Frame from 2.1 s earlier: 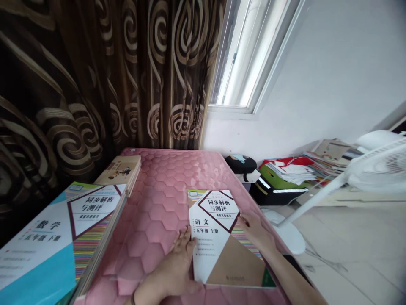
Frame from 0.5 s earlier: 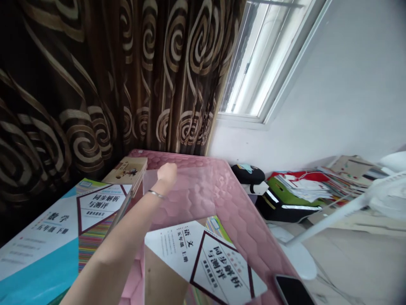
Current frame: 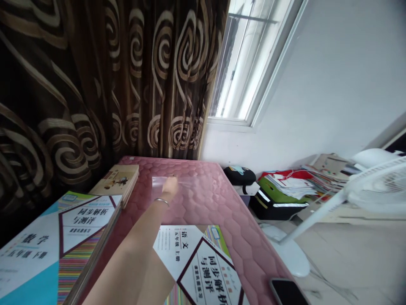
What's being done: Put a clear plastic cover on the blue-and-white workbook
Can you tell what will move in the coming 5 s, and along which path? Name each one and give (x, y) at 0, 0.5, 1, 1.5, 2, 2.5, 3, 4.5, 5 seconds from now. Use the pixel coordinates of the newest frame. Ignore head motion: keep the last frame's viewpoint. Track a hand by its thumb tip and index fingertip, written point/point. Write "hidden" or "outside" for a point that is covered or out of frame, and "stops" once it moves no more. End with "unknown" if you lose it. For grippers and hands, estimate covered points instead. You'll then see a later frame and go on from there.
Chinese workbook with blue-and-white title page: hidden (189, 270) (187, 273) (187, 276) (185, 273) (187, 263) (191, 257) (188, 269) (189, 271)
clear plastic book cover: (182, 198) (178, 206) (178, 206) (178, 206) (178, 206) (178, 206) (182, 198) hidden (178, 221)
left hand: (174, 183)/(178, 179) (184, 254)/(189, 243) outside/(176, 283) (150, 278)/(148, 283) (155, 234)/(148, 244) (152, 197)/(152, 201) (159, 195)/(157, 191) unknown

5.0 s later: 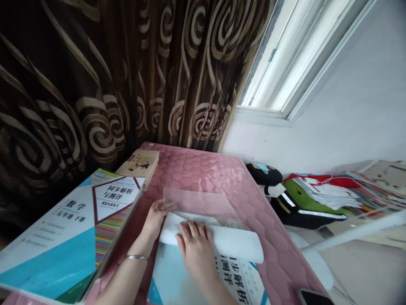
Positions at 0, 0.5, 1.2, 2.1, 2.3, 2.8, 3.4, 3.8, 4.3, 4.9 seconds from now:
left hand: (168, 215)/(164, 201) (169, 215)/(163, 204) (173, 215)/(168, 203) (168, 209)/(164, 200) (166, 211)/(164, 201) (178, 212)/(184, 208) (204, 213)/(209, 214) (213, 211)/(216, 213) (224, 213)/(224, 214) (224, 213)/(224, 214)
right hand: (178, 234)/(180, 224) (178, 236)/(180, 226) (180, 228)/(181, 217) (234, 216)/(236, 209) (233, 218)/(234, 210) (234, 218)/(233, 222) (243, 226)/(244, 233) (241, 226)/(241, 231) (241, 227)/(239, 232) (242, 222)/(239, 225)

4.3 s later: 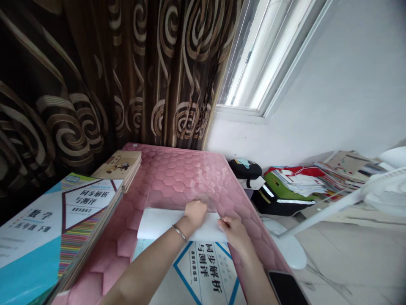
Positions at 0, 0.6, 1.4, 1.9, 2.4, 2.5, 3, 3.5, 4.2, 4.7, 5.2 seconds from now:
Chinese workbook with blue-and-white title page: (187, 251) (187, 250) (184, 246) (184, 246) (184, 249) (185, 250) (183, 245) (183, 243) stops
left hand: (203, 209)/(204, 210) (203, 209)/(204, 210) (144, 206)/(139, 201) (147, 211)/(141, 206) (146, 212)/(141, 209) (146, 213)/(141, 209) (147, 207)/(145, 209) (148, 205)/(146, 216) stops
right hand: (219, 220)/(217, 226) (219, 216)/(217, 219) (217, 212)/(216, 208) (218, 211)/(220, 206) (216, 216)/(218, 222) (216, 217)/(217, 223) (220, 209)/(220, 217) (221, 208)/(222, 218) (222, 208)/(222, 219) (223, 208)/(222, 215) (223, 208)/(223, 220)

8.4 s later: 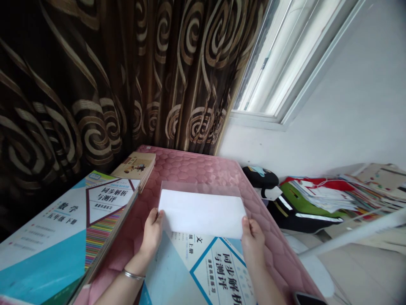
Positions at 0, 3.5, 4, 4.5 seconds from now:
right hand: (244, 217)/(244, 230) (241, 217)/(241, 229) (241, 217)/(238, 222) (243, 217)/(243, 230)

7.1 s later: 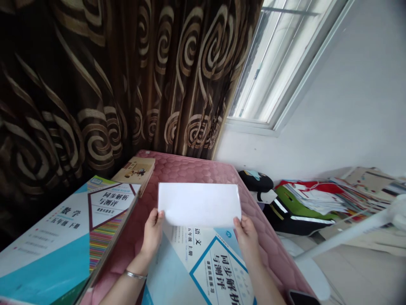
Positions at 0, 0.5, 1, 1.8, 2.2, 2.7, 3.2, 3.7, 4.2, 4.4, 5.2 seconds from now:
Chinese workbook with blue-and-white title page: (199, 238) (196, 237) (195, 238) (190, 248) (191, 249) (191, 247) (192, 247) (191, 245) stops
clear plastic book cover: (199, 204) (193, 205) (192, 204) (189, 215) stops
left hand: (164, 210)/(163, 216) (163, 220)/(160, 207) (208, 299)/(212, 289) (182, 288)/(184, 276) (161, 208)/(156, 198) (160, 211)/(158, 202) (159, 211)/(159, 203) (190, 220)/(191, 209) (183, 204)/(181, 194) (188, 205)/(187, 194) (175, 200)/(172, 191)

